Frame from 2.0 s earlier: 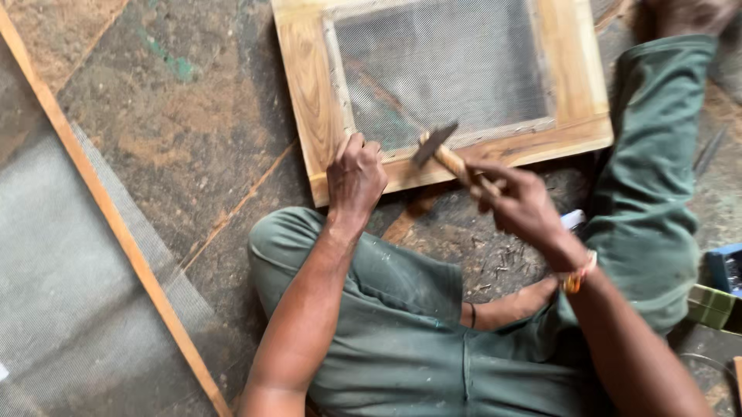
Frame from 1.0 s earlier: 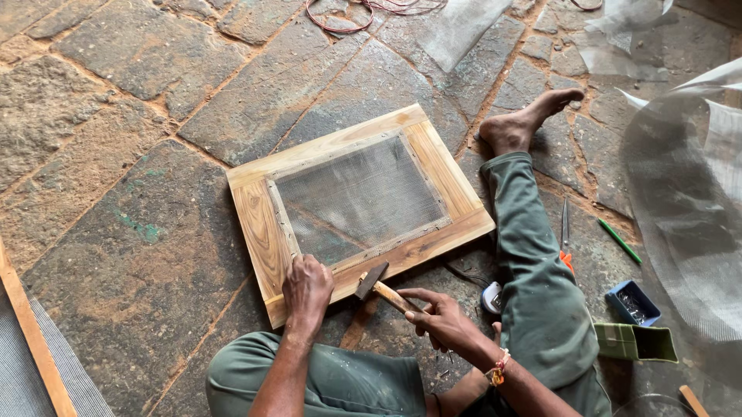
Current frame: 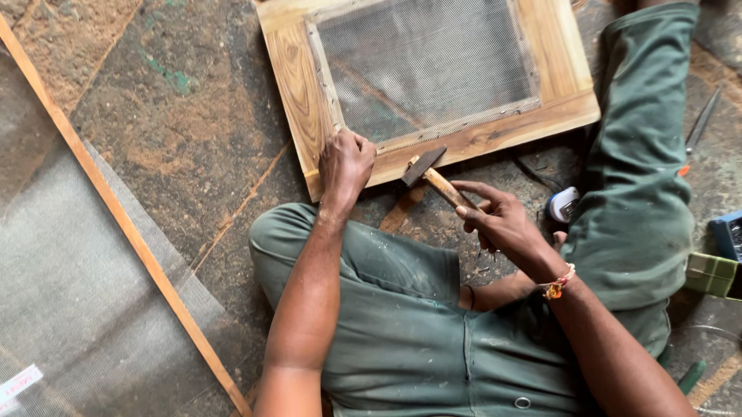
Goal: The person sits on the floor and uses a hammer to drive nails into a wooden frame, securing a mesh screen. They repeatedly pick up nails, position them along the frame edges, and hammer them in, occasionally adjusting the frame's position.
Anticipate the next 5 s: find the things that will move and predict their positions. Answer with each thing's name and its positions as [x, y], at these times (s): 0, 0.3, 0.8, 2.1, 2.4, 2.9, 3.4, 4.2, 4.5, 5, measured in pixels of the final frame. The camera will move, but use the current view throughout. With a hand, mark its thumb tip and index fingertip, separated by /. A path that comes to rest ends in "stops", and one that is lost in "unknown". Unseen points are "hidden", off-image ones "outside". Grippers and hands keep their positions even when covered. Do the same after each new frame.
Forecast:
wooden-handled hammer: [452, 195] [455, 195] [452, 192] [447, 190] [443, 187] [420, 156] [403, 136] [438, 177] [443, 179] [447, 171]
right hand: [457, 211]/[452, 184] [460, 211]/[454, 183] [457, 206]/[450, 179] [456, 204]/[449, 176] [453, 203]/[445, 177] [426, 181]/[422, 148] [408, 159]/[396, 131] [436, 194]/[438, 163] [440, 193]/[442, 163] [444, 186]/[444, 158]

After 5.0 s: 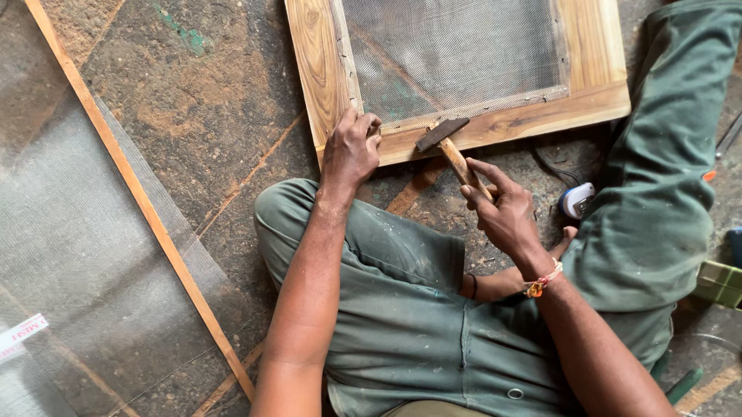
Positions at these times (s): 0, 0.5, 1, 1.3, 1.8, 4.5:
wooden-handled hammer: [466, 174] [433, 224] [443, 247] stops
left hand: [378, 137]/[378, 122] [365, 123]/[364, 114] [346, 108]/[340, 107] [345, 106]/[341, 107] [338, 100]/[335, 103] [321, 86]/[320, 91]
right hand: [465, 190]/[469, 161] [438, 240]/[440, 216] [526, 209]/[522, 205] [508, 215]/[519, 209] [515, 211]/[514, 205] unknown

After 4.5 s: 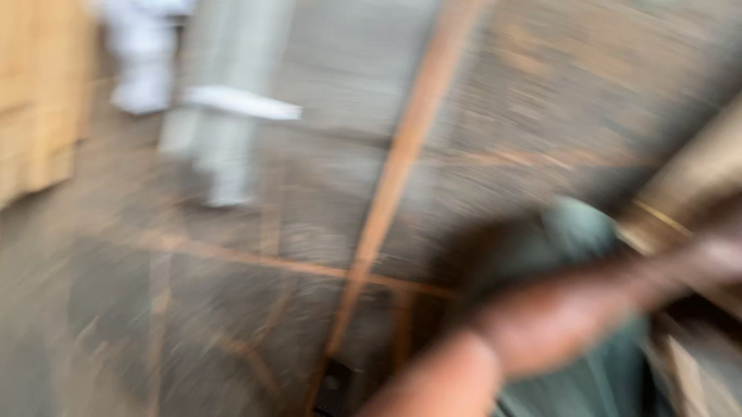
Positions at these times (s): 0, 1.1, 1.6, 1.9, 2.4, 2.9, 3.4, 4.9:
small metal nail: hidden hidden hidden hidden hidden [600, 179] hidden [583, 204]
left hand: [629, 106]/[612, 110] [668, 116]/[650, 121] [672, 111]/[653, 119] [675, 108]/[658, 109] [662, 101]/[639, 95] [651, 102]/[628, 117] [656, 100]/[632, 120] [632, 110]/[611, 120]

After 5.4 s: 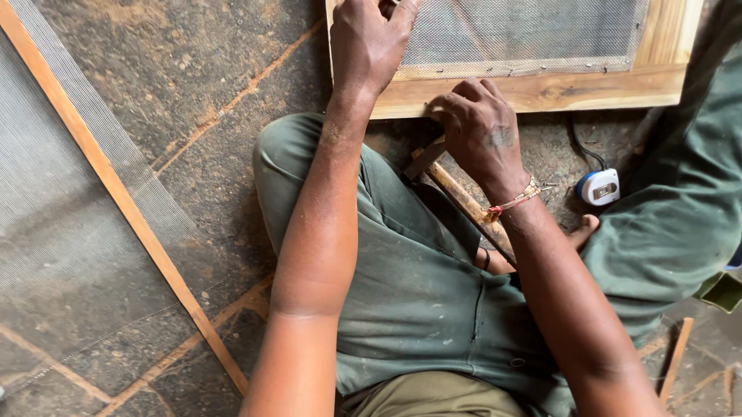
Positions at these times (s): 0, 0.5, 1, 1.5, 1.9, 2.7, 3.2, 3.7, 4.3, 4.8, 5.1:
wooden-handled hammer: [466, 206] [466, 206] [466, 206] [466, 206] [469, 204] [458, 204] [502, 124] [481, 94] [479, 77] [483, 96] [495, 124]
small metal nail: [434, 98] [449, 89] [464, 80] hidden hidden hidden [417, 66] [426, 71] [426, 72] [426, 74] hidden
left hand: outside/[401, 12] outside/[409, 15] [457, 84]/[456, 78] [418, 55]/[419, 61] [414, 65]/[415, 64] [410, 72]/[409, 73] [420, 69]/[419, 65] [421, 74]/[420, 67] [414, 73]/[411, 72] stops
right hand: [437, 113]/[432, 102] [434, 124]/[435, 126] [469, 81]/[469, 80] [452, 125]/[456, 114] [462, 214]/[472, 181] [461, 209]/[471, 189] [505, 136]/[523, 119] [487, 106]/[495, 69] [489, 93]/[484, 67] [491, 109]/[488, 78] [502, 139]/[504, 107]

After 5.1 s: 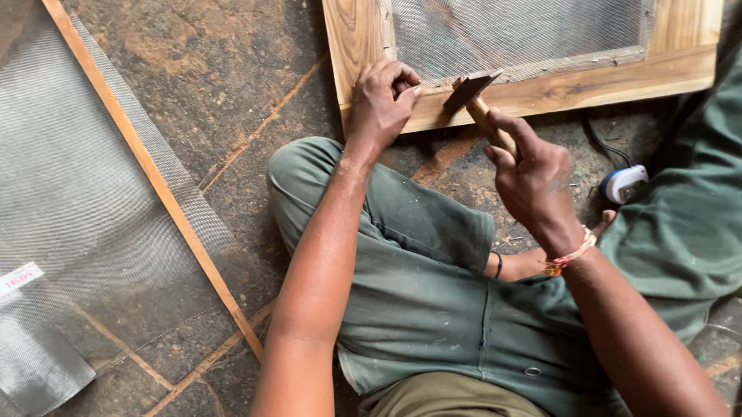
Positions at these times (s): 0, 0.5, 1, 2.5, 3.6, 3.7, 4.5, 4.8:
wooden-handled hammer: [494, 130] [492, 132] [493, 134] [497, 136] [459, 83] [470, 70] [467, 62] [462, 72]
left hand: [415, 89]/[411, 86] [415, 86]/[414, 86] [414, 86]/[415, 85] [358, 56]/[346, 52] [348, 28]/[325, 40] [349, 28]/[325, 39] [351, 24]/[319, 30] [348, 21]/[317, 28]
right hand: [495, 145]/[494, 114] [492, 150]/[493, 119] [491, 151]/[493, 121] [499, 152]/[495, 120] [474, 116]/[460, 86] [481, 109]/[467, 81] [478, 98]/[462, 73] [474, 104]/[467, 69]

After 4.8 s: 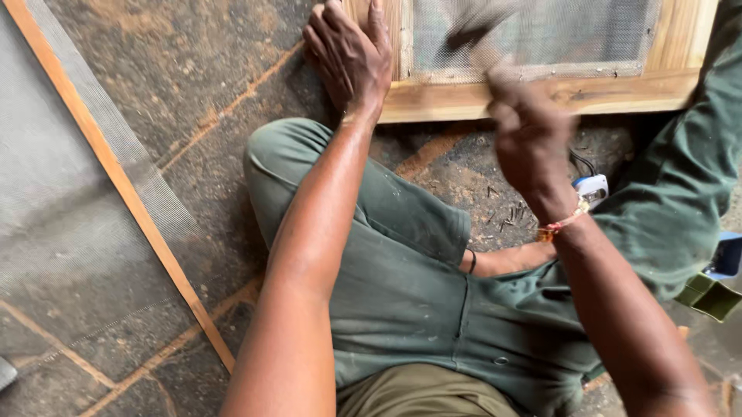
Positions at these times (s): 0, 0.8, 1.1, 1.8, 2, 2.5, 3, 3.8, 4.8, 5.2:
wooden-handled hammer: [496, 72] [480, 98] [485, 95] [470, 205] [503, 236] stops
wooden frame with mesh screen: [529, 39] [529, 39] [529, 39] [529, 39] outside outside outside outside outside outside
left hand: [374, 6]/[337, 10] outside/[343, 9] outside/[336, 1] outside/[361, 2] outside outside outside outside outside outside
right hand: [496, 107]/[495, 71] [496, 122]/[478, 90] [495, 117]/[482, 86] [465, 211]/[467, 183] [560, 156]/[573, 138] [719, 66]/outside [711, 98]/outside outside [502, 9]/outside outside

